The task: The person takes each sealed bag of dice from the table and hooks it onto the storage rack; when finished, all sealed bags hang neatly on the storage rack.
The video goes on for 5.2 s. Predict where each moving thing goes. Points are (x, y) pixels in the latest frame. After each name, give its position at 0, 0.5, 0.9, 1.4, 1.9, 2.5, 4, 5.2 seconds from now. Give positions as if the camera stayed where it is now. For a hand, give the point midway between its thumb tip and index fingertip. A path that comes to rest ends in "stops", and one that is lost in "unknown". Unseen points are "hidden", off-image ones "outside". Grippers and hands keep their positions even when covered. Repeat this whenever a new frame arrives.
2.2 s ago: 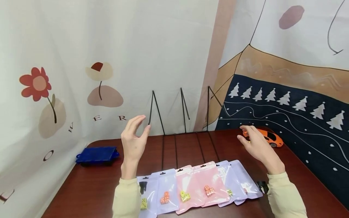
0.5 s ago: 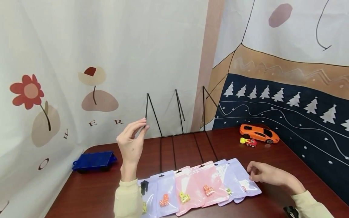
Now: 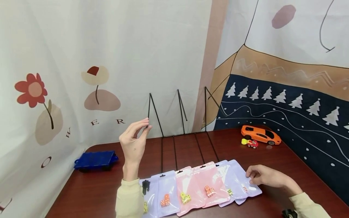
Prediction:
purple bag with orange dice: (242, 180) (244, 177) (244, 174) (240, 158) (238, 150) (234, 142) (227, 133) (221, 124)
right hand: (244, 182) (246, 178) (247, 172) (247, 161) (247, 155) (244, 148) (237, 139) (229, 130)

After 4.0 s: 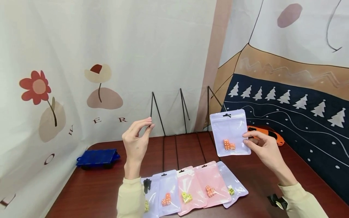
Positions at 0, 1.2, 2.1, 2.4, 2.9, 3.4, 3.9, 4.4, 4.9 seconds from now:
purple bag with orange dice: (230, 133) (224, 124) (219, 118) (219, 117) (217, 113) (215, 111) (213, 107) (212, 105) (212, 105)
right hand: (240, 139) (231, 131) (226, 124) (225, 122) (223, 119) (220, 116) (218, 114) (215, 112) (217, 110)

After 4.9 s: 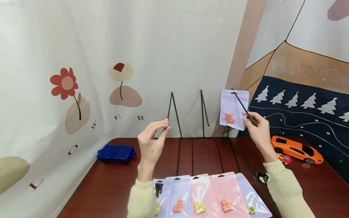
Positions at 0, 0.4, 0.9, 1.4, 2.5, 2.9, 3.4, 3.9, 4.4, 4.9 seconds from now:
right hand: (240, 116) (243, 116) (247, 119) (245, 125) (250, 153) (251, 167) (252, 185) (252, 197) (254, 202) (257, 198)

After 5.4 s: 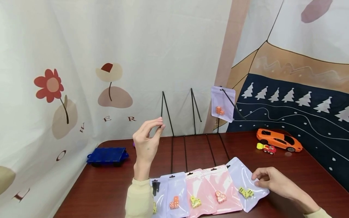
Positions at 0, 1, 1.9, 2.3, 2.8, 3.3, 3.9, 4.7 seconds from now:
purple bag with yellow dice: (245, 184) (245, 162) (246, 149) (247, 145) (248, 142) (247, 138) (243, 135) (238, 128)
right hand: (250, 183) (253, 166) (257, 158) (258, 155) (260, 151) (259, 148) (254, 144) (247, 137)

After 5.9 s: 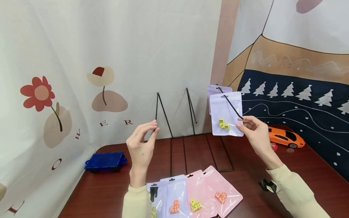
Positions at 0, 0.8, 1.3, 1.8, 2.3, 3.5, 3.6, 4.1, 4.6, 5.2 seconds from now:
purple bag with yellow dice: (227, 114) (223, 109) (220, 106) (220, 104) (218, 101) stops
right hand: (234, 122) (229, 116) (227, 113) (228, 112) (232, 112) (221, 136) (221, 140) (218, 165) (223, 177) (227, 189)

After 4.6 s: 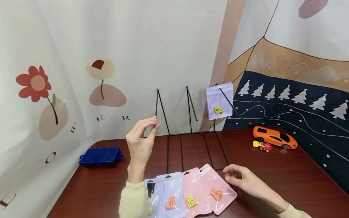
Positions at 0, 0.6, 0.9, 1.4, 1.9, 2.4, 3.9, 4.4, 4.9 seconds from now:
pink bag with orange dice: (214, 189) (214, 189) (214, 189) (214, 189) (215, 188) (219, 188) (216, 162) (213, 159) (210, 151)
right hand: (219, 175) (223, 187) (224, 187) (224, 191) (224, 191) (223, 189) (223, 167) (220, 163) (220, 157)

